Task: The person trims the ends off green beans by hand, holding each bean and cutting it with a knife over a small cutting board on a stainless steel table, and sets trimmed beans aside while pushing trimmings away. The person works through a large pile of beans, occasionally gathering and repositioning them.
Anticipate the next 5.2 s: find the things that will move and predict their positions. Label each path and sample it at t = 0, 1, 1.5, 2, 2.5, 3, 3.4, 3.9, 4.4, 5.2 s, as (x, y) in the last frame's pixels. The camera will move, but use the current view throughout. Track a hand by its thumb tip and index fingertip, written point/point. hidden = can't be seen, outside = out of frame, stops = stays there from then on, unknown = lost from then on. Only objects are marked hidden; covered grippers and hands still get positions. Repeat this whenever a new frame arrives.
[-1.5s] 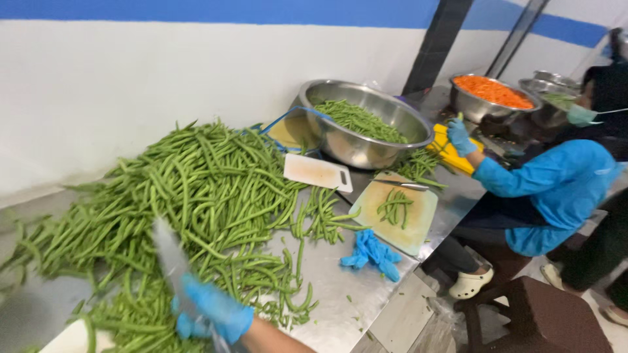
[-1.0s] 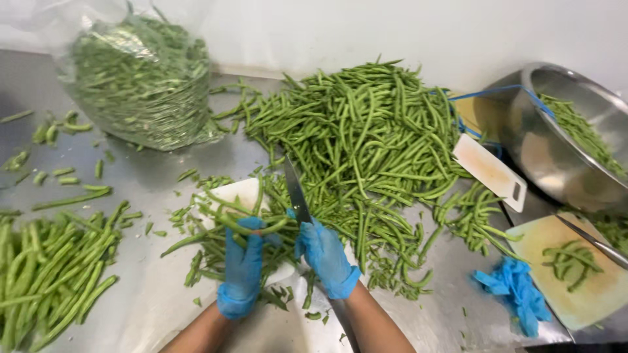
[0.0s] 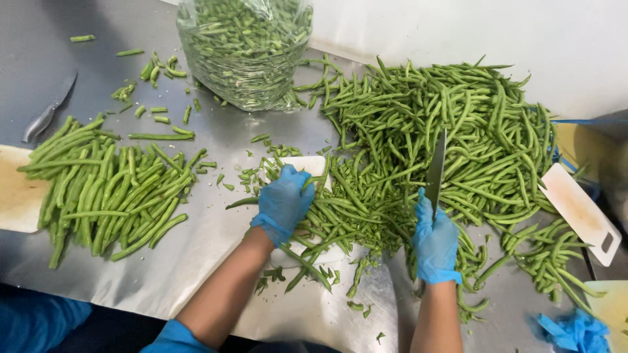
large kitchen knife: (434, 186) (392, 196) (412, 194) (391, 201) (412, 198) (383, 200) (445, 184) (383, 195) (386, 191) (381, 198)
handful of green beans: (302, 186) (345, 213) (349, 222) (342, 221) (326, 204) (326, 194) (334, 210) (343, 217) (344, 219) (328, 211)
left hand: (313, 186)/(307, 181) (338, 229)/(353, 208) (348, 227)/(357, 214) (353, 230)/(357, 216) (326, 209)/(329, 199) (342, 200)/(347, 193) (342, 222)/(337, 210) (346, 233)/(345, 220) (342, 231)/(353, 216) (339, 216)/(336, 203)
right hand: (424, 201)/(422, 198) (391, 212)/(377, 211) (412, 202)/(384, 220) (398, 211)/(371, 226) (410, 213)/(399, 192) (383, 221)/(363, 228) (441, 202)/(420, 207) (389, 213)/(375, 214) (390, 205)/(376, 228) (384, 207)/(346, 219)

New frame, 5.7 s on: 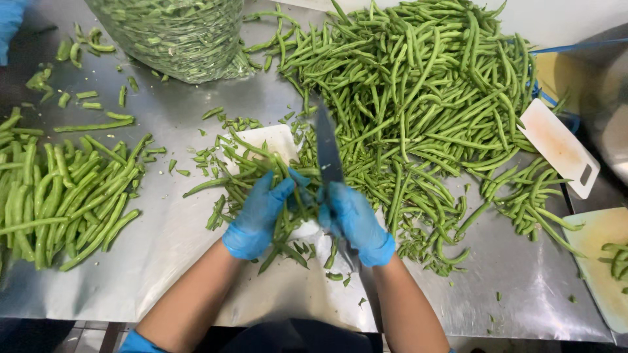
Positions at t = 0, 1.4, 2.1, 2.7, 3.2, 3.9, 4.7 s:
large kitchen knife: (331, 167) (413, 141) (344, 158) (352, 158) (347, 158) (354, 155) (331, 166)
handful of green beans: (283, 182) (268, 174) (293, 180) (306, 193) (297, 183) (281, 174) (280, 200)
left hand: (294, 181)/(301, 180) (284, 174)/(282, 166) (307, 192)/(310, 180) (307, 208)/(303, 194) (300, 194)/(297, 183) (299, 183)/(299, 172) (288, 181)/(295, 176)
right hand: (336, 185)/(319, 200) (406, 155)/(386, 161) (344, 176)/(336, 183) (355, 176)/(341, 173) (347, 179)/(335, 167) (355, 175)/(337, 170) (335, 184)/(323, 201)

